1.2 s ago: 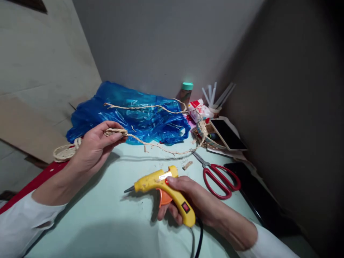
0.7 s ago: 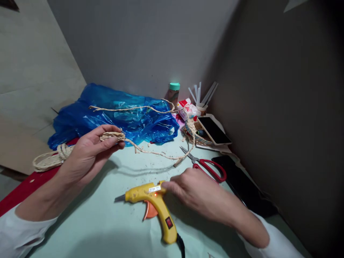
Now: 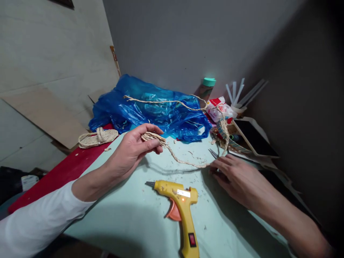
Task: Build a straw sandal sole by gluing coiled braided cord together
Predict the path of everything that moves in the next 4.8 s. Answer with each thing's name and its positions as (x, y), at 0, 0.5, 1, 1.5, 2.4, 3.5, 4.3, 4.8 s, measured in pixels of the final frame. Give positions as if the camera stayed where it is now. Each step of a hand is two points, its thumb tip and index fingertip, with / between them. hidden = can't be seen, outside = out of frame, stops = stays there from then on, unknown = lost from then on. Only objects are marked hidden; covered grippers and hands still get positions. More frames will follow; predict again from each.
coiled straw sole with trailing braided cord: (153, 138) (163, 150) (163, 151) (164, 152) (167, 155) (168, 159) (167, 161) (165, 161)
short piece of straw braid: (201, 165) (193, 163) (193, 162) (194, 160) (188, 166) (182, 171) (180, 174) (178, 173)
left hand: (164, 139)/(163, 132) (171, 151)/(172, 147) (171, 153)/(172, 149) (172, 153)/(173, 151) (177, 157)/(176, 154) (176, 160)/(177, 157) (176, 166)/(173, 161) (171, 167)/(170, 159)
right hand: (216, 173)/(213, 175) (194, 163)/(186, 162) (194, 164)/(189, 152) (195, 162)/(200, 159) (190, 174)/(198, 174) (188, 179)/(189, 184) (186, 179)/(186, 190) (183, 180)/(187, 189)

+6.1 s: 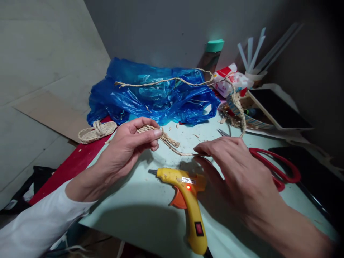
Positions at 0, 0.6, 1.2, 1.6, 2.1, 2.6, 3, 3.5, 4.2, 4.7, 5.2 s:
coiled straw sole with trailing braided cord: (154, 134) (154, 134) (156, 137) (162, 144) (161, 144) (159, 143) (165, 146) stops
short piece of straw braid: (171, 141) (171, 142) (174, 149) (179, 156) (181, 154) (185, 152) (181, 156) (182, 157) (182, 160) (182, 159) (179, 158)
left hand: (166, 133)/(159, 129) (167, 134)/(160, 129) (167, 137)/(160, 131) (173, 146)/(169, 138) (172, 142)/(171, 142) (171, 142)/(170, 143) (174, 145)/(172, 145) (180, 152)/(177, 145) (176, 149)/(175, 147) (175, 148)/(174, 146) (173, 146)/(176, 144)
right hand: (202, 158)/(196, 157) (212, 160)/(204, 163) (209, 163)/(201, 157) (189, 160)/(186, 162) (190, 159)/(187, 162) (194, 158)/(194, 159) (197, 158)/(192, 168) (194, 162)/(193, 174) (182, 165)/(186, 156) (184, 165)/(181, 159) (187, 166)/(184, 166)

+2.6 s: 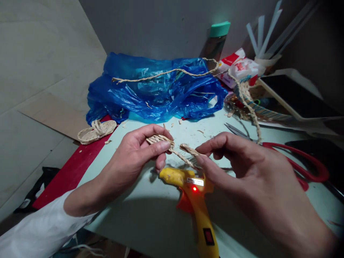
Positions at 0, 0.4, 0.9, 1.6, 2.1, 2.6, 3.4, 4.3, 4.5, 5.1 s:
coiled straw sole with trailing braided cord: (160, 141) (167, 145) (170, 148) (169, 149) (168, 149) (169, 147) (188, 130) (183, 130) (177, 129) (152, 116)
short piece of straw braid: (190, 150) (185, 155) (187, 157) (187, 159) (186, 159) (183, 157) (209, 143) (201, 151) (196, 151) (178, 137)
left hand: (174, 140)/(172, 141) (177, 143)/(175, 144) (184, 151)/(181, 143) (179, 148)/(178, 145) (178, 146)/(178, 144) (176, 144)/(179, 142) (191, 127)/(190, 136) (204, 138)/(200, 129) (194, 134)/(192, 122) (171, 121)/(170, 105)
right hand: (201, 157)/(201, 159) (204, 157)/(200, 169) (201, 162)/(201, 176) (187, 166)/(191, 155) (189, 166)/(186, 159) (194, 167)/(189, 167) (226, 157)/(217, 153) (214, 161)/(202, 154) (206, 167)/(213, 144) (217, 140)/(205, 163)

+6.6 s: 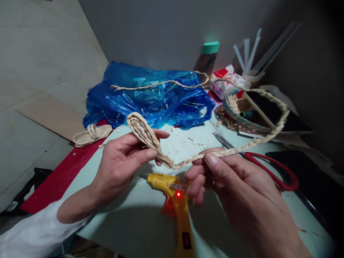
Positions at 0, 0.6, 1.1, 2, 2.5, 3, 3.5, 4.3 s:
coiled straw sole with trailing braided cord: (148, 138) (166, 150) (173, 153) (190, 159) (204, 145) (221, 134) (204, 132) (207, 142)
left hand: (161, 147)/(165, 139) (178, 159)/(182, 152) (182, 163)/(190, 153) (198, 169)/(203, 137) (203, 148)/(205, 144) (186, 136)/(186, 116) (195, 153)/(192, 158) (193, 161)/(187, 168)
right hand: (201, 155)/(193, 174) (186, 161)/(184, 188) (184, 164)/(187, 192) (197, 158)/(191, 164) (205, 149)/(207, 153) (223, 138)/(228, 142) (205, 147)/(207, 145) (207, 144)/(215, 149)

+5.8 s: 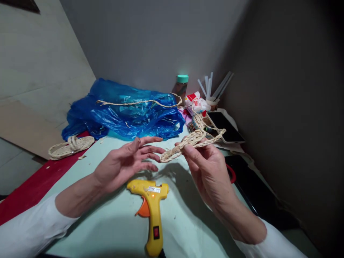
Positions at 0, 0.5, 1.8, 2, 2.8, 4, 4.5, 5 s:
coiled straw sole with trailing braided cord: (183, 145) (182, 151) (177, 153) (173, 158) (167, 162) (164, 158) (164, 152) (161, 148)
left hand: (147, 135)/(165, 140) (173, 155)/(176, 165) (169, 147)/(168, 155) (172, 156)/(169, 154) (174, 163)/(173, 164) (169, 161)/(168, 162) (169, 153)/(171, 154) (166, 149)/(167, 152)
right hand: (183, 143)/(186, 142) (173, 157)/(184, 144) (174, 155)/(179, 142) (170, 161)/(173, 148) (170, 162)/(175, 144) (169, 159)/(175, 150) (170, 153)/(175, 151) (172, 153)/(175, 150)

